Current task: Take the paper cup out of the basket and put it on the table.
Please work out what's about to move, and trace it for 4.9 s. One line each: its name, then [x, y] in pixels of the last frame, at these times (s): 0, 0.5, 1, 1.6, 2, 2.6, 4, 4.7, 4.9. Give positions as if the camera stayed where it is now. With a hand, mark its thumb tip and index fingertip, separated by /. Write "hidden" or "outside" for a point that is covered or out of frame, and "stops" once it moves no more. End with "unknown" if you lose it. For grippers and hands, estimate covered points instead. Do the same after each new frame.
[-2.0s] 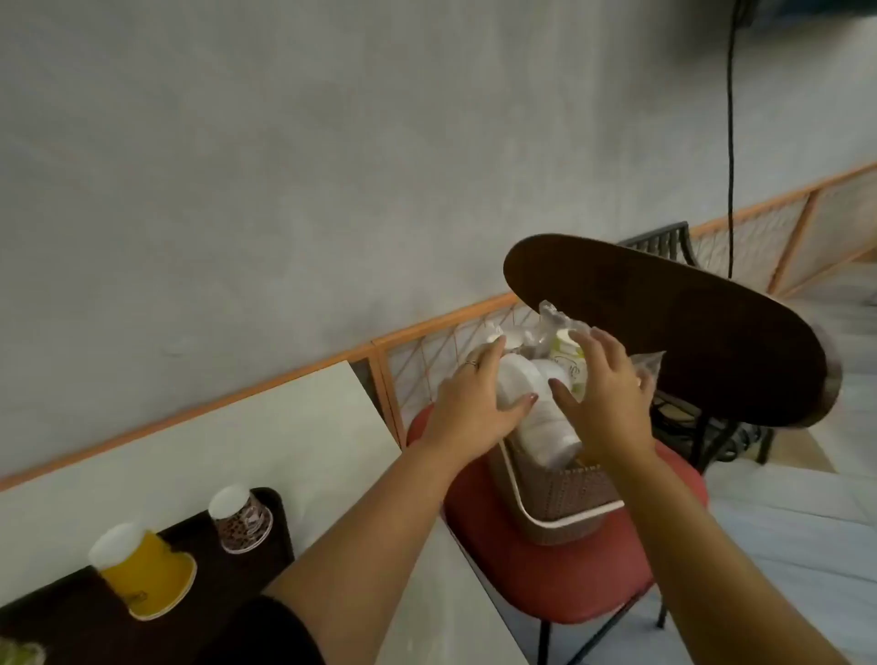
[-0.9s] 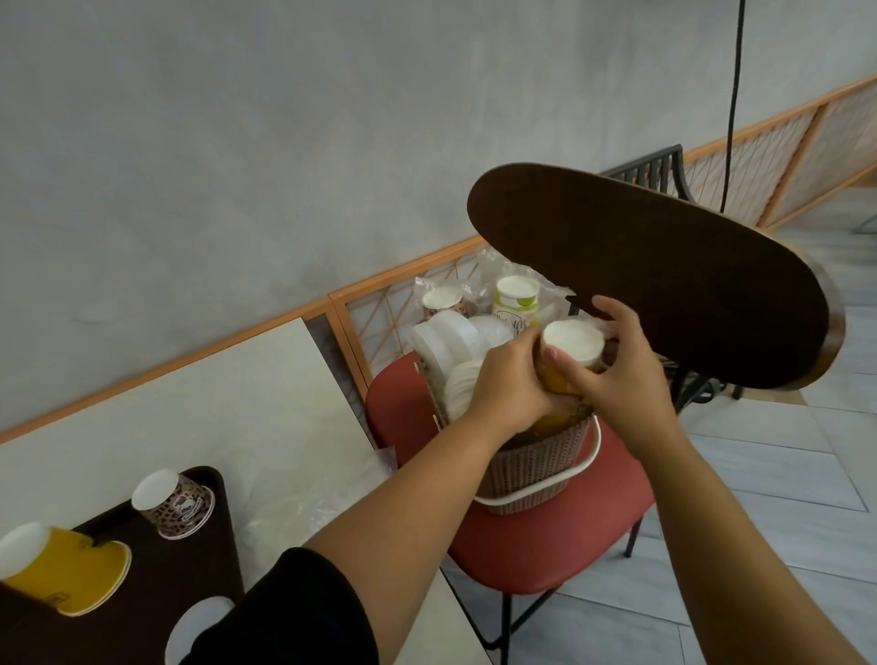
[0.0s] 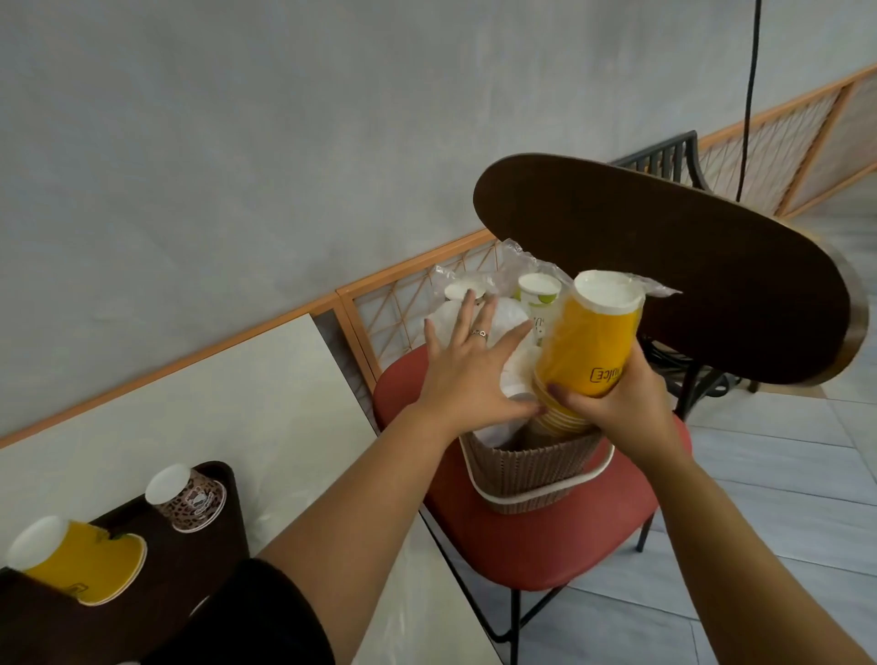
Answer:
wrapped stack of yellow paper cups: [582, 359] [594, 298] [578, 203] [364, 189] outside outside outside stops
left hand: [545, 402]/[531, 314] [575, 414]/[542, 315] [584, 369]/[535, 298] [423, 379]/[367, 304] [107, 539]/[49, 470] outside outside [280, 367]/[248, 312] [427, 329]/[391, 271]
right hand: [545, 390]/[590, 321] [549, 322]/[609, 247] [527, 200]/[610, 121] [240, 228]/[350, 127] outside outside outside [342, 349]/[347, 299] [472, 317]/[492, 272]

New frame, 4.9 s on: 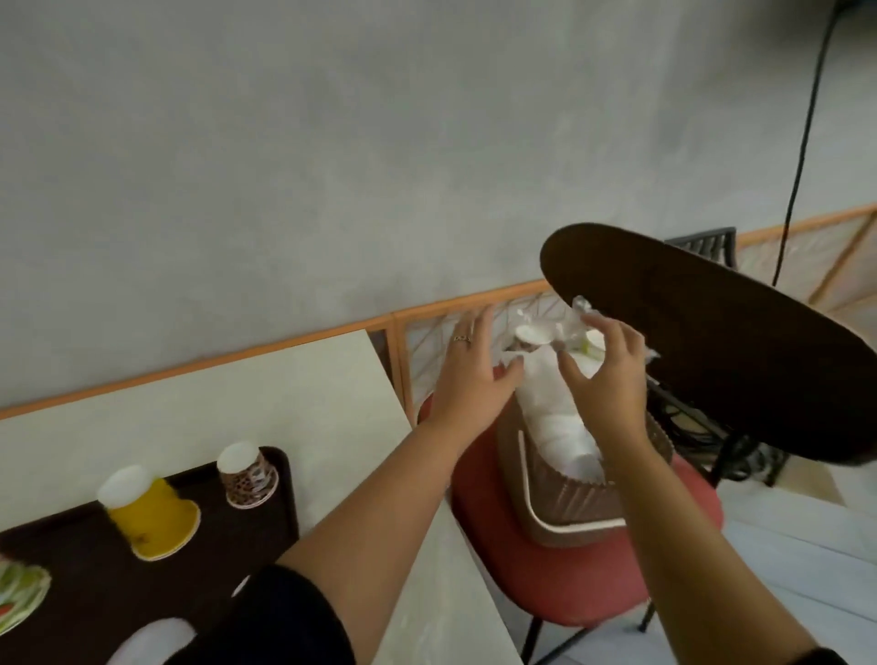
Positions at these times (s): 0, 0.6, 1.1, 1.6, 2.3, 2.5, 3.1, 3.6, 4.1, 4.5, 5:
wrapped stack of green fruit-print cups: [589, 350] [600, 347] [603, 351] [615, 333] [684, 231] [642, 206] [207, 325] outside outside outside outside
left hand: [522, 353]/[497, 300] [598, 359]/[580, 320] [613, 367]/[598, 322] [645, 327]/[616, 281] [574, 286]/[552, 282] [517, 279]/[552, 302] [137, 408]/[158, 413] outside outside outside outside
right hand: [559, 350]/[582, 315] [612, 352]/[617, 338] [605, 377]/[619, 341] [593, 389]/[611, 345] [626, 272]/[675, 236] [588, 244]/[623, 206] [121, 329]/[197, 276] outside outside outside outside

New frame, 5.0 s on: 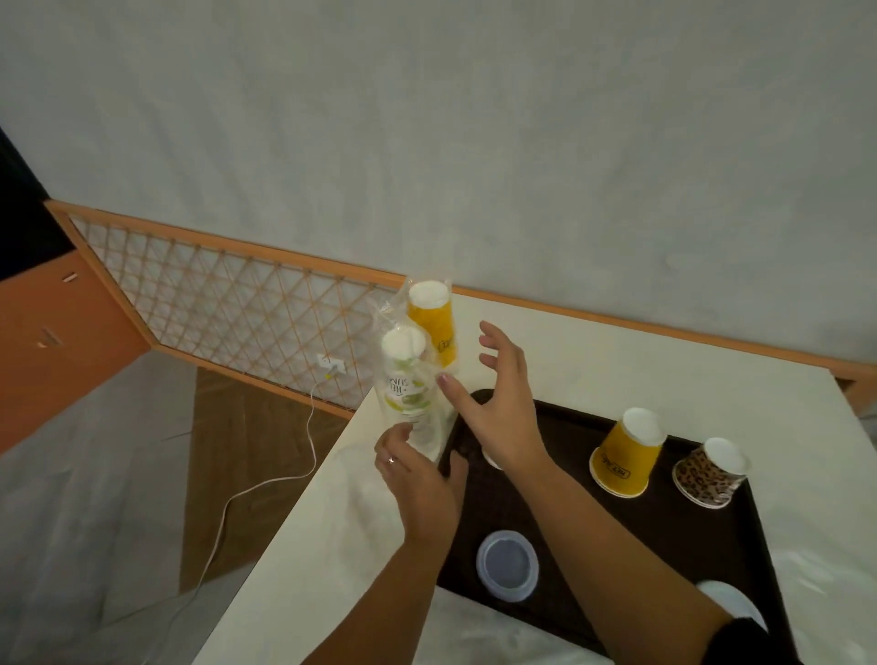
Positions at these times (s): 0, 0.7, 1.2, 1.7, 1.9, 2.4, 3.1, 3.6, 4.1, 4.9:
wrapped stack of leopard-print cups: outside outside outside outside outside outside outside [687, 485] [402, 453] [374, 452]
left hand: [459, 457]/[410, 418] outside outside outside outside outside outside [648, 555]/[561, 477] [418, 506]/[371, 479] [415, 524]/[353, 503]
right hand: [435, 374]/[479, 318] outside outside outside outside unknown

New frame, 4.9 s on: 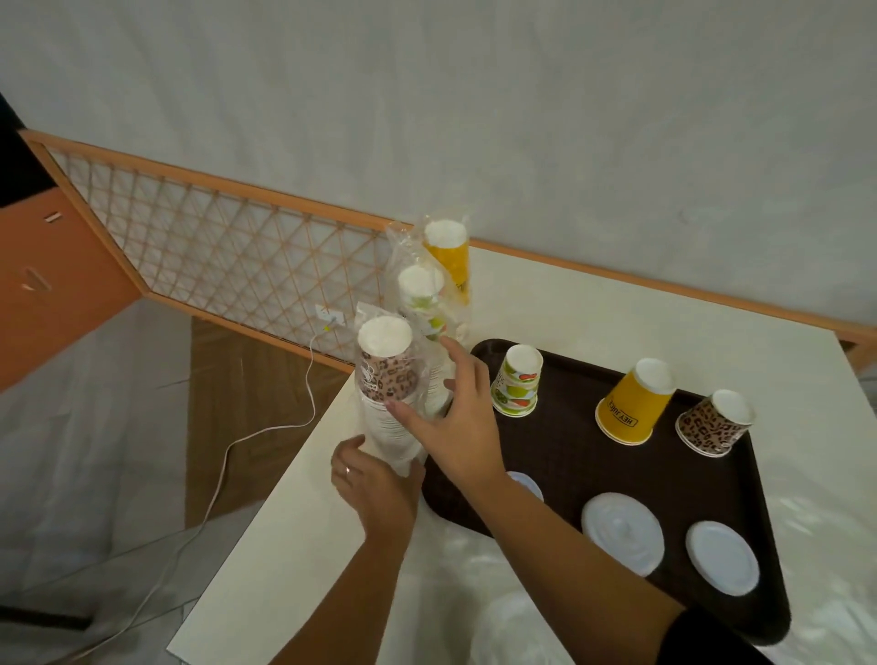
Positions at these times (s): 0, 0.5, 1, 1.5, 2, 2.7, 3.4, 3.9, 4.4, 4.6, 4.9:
left hand: [424, 462]/[363, 441] [669, 468]/[664, 426] outside outside outside outside outside outside outside outside outside
right hand: [384, 401]/[439, 336] [737, 395]/[764, 366] outside outside outside outside outside unknown

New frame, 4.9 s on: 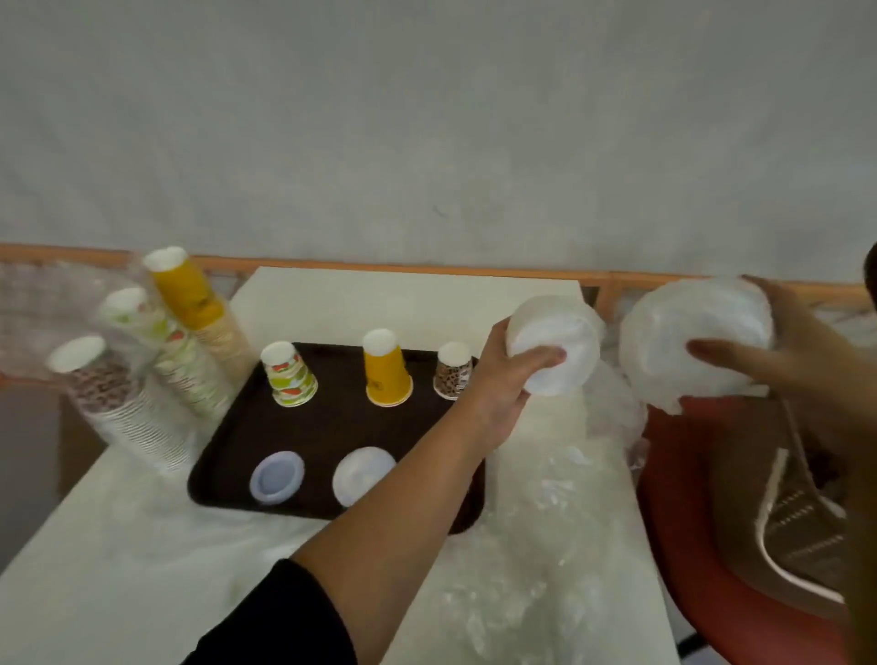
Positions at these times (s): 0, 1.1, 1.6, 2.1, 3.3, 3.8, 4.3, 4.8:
bag of small white lids: [555, 344] [87, 516] [84, 524] [77, 522] stops
bag of translucent lids: [692, 340] [148, 512] [143, 529] [176, 540] stops
bag of large white lids: [839, 518] [839, 518] [839, 518] [839, 518] [839, 518] [808, 545] [799, 520] outside
left hand: [567, 357]/[536, 320] [95, 526]/[67, 497] [80, 536]/[49, 493] [31, 501]/outside [852, 434]/[864, 405] [865, 458]/[774, 425] outside/[799, 411] outside
right hand: [684, 342]/[704, 288] [120, 553]/[161, 465] [101, 582]/[177, 455] [134, 528]/[193, 451] [809, 502]/[815, 457] unknown

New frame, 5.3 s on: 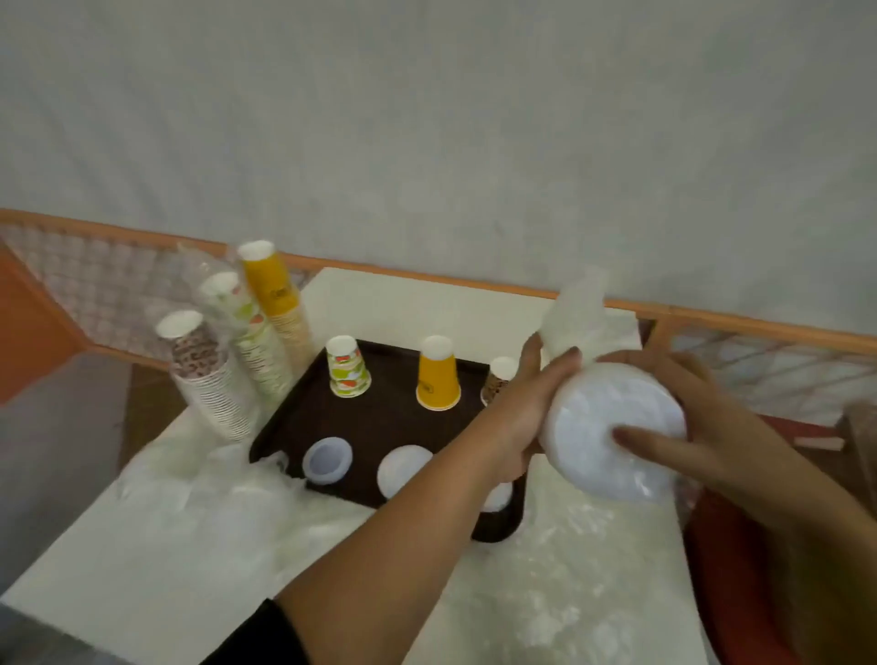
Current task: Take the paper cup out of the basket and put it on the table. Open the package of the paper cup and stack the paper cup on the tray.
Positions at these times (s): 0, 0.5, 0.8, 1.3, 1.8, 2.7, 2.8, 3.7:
wrapped stack of leopard-print cups: [208, 377] [208, 377] [208, 377] [208, 377] [208, 377] [199, 361] [206, 360] [251, 376]
bag of large white lids: [612, 429] [269, 459] [187, 525] [192, 534] [197, 543] [218, 547] stops
left hand: [578, 347]/[564, 330] [186, 404]/[181, 384] [94, 493]/[106, 488] [87, 533]/[134, 552] [127, 569]/[115, 512] [208, 351]/[157, 310] [221, 346]/[179, 317] [166, 356]/[180, 316]
right hand: [615, 437]/[604, 348] [187, 482]/[220, 402] [92, 527]/[140, 461] [69, 558]/[150, 490] [79, 595]/[174, 501] [195, 408]/[234, 364] [197, 409]/[233, 365] [359, 376]/[356, 370]

